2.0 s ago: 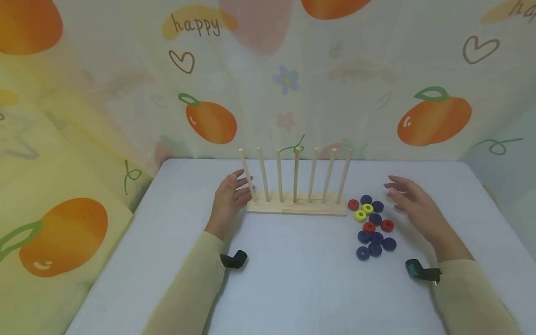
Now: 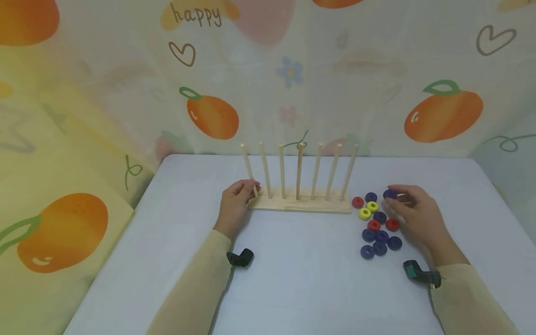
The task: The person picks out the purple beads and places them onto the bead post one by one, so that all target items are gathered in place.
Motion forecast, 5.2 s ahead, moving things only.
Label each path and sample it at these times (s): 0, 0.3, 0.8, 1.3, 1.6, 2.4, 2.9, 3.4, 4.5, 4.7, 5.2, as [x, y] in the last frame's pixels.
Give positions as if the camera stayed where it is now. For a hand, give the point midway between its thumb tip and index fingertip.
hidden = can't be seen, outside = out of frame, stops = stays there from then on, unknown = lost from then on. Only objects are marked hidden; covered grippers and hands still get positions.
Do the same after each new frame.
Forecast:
purple bead: [390, 195] [396, 190] [394, 182] [384, 171] [371, 160] [358, 147] [358, 145] [356, 151] [341, 199] stops
right hand: [380, 193] [386, 188] [385, 181] [376, 173] [362, 162] [348, 149] [349, 145] [347, 151] [349, 156] [354, 156] [371, 159]

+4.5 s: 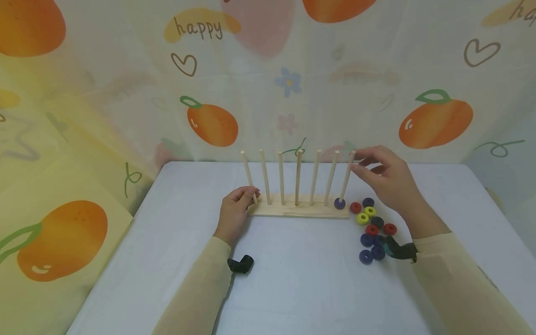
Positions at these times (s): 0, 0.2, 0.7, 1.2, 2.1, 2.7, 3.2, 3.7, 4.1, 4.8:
right hand: [347, 161] [351, 161] [367, 164] [378, 172] [370, 186] [362, 199] [366, 198] stops

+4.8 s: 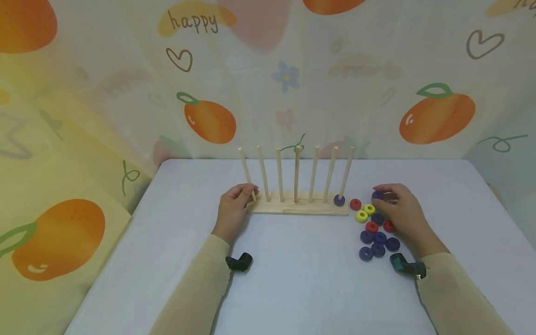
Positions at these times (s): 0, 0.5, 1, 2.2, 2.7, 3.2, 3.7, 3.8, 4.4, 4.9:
purple bead: [378, 195] [376, 191] [371, 187] [360, 178] [359, 163] [360, 153] [356, 147] [355, 147] [354, 146] [353, 150]
right hand: [367, 195] [366, 190] [361, 187] [351, 179] [349, 164] [350, 153] [345, 148] stops

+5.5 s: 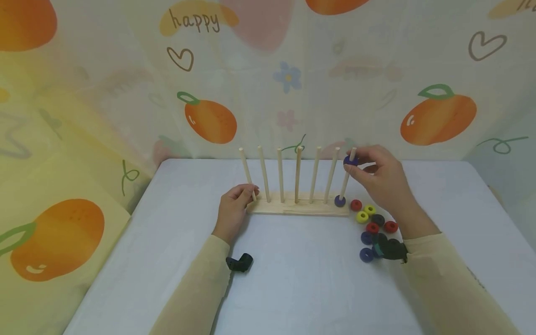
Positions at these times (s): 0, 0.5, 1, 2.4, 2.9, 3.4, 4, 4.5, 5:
purple bead: [351, 161] [346, 175] [341, 197] stops
right hand: [341, 161] [337, 175] [341, 174] [383, 186] [386, 197] [373, 206] [369, 215] [369, 214] [371, 210]

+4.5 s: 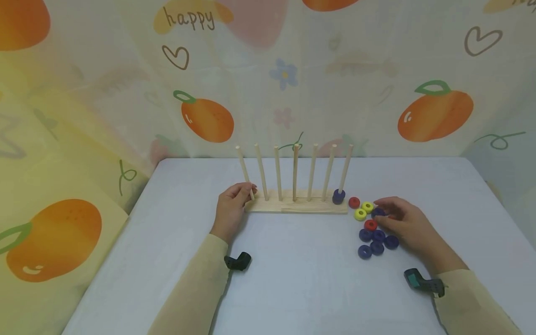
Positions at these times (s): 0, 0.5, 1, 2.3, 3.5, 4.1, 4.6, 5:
purple bead: [379, 213] [381, 210] [383, 205] [377, 195] [361, 171] [353, 155] [353, 146] [352, 144]
right hand: [367, 211] [369, 208] [370, 205] [367, 197] [352, 172] [345, 156] [345, 148] [344, 146]

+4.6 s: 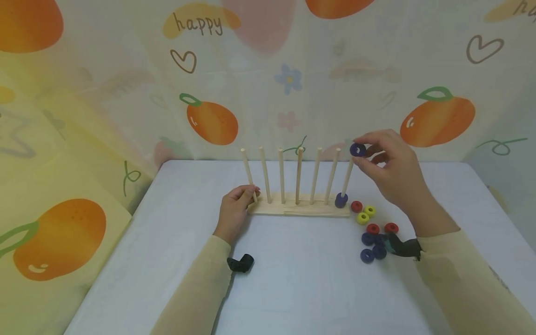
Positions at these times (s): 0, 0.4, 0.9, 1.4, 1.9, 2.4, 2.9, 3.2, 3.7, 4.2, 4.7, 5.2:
purple bead: [358, 150] [356, 148] [353, 155] [343, 192] stops
right hand: [349, 151] [348, 149] [345, 156] [343, 159] [348, 159] [364, 158] [384, 169] [397, 181] [407, 199] [408, 215] [395, 223] [381, 238]

